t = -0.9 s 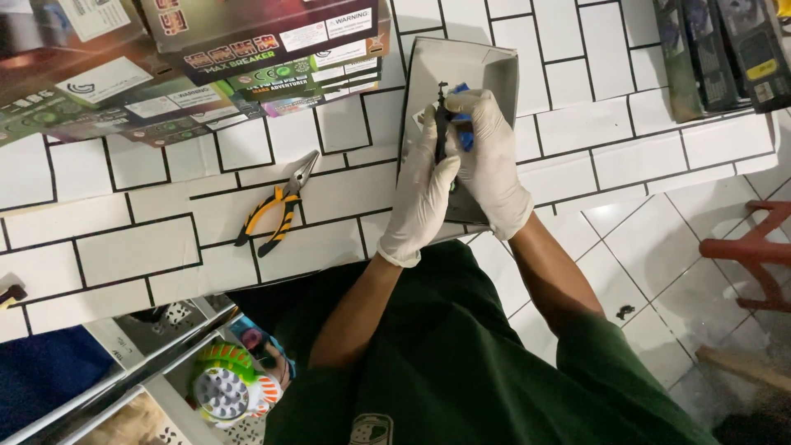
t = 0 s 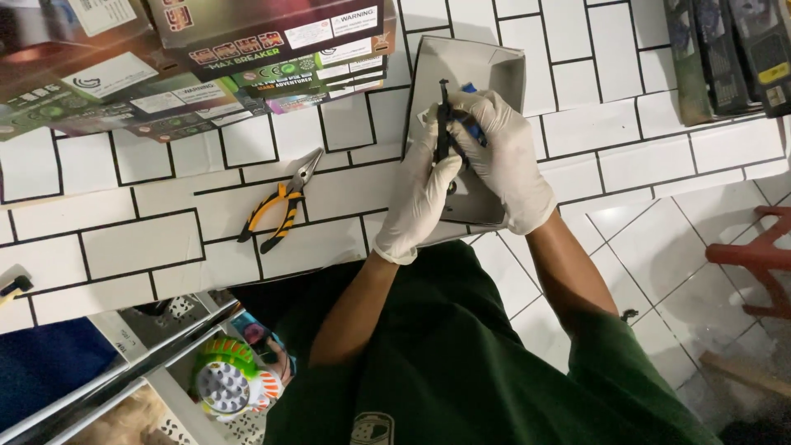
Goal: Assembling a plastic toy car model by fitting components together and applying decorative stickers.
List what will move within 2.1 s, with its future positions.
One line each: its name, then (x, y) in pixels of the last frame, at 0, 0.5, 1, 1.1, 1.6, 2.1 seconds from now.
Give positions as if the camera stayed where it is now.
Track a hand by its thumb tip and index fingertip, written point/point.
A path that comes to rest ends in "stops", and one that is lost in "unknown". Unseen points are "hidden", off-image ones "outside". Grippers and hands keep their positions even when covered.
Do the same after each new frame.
left hand: (462, 153)/(445, 105) (463, 148)/(449, 97) (461, 150)/(445, 101) (459, 148)/(445, 101) (450, 149)/(447, 113) (428, 140)/(427, 108)
right hand: (449, 123)/(450, 103) (445, 129)/(444, 98) (453, 121)/(441, 95) (463, 110)/(445, 92) (473, 117)/(468, 97) (484, 121)/(482, 112)

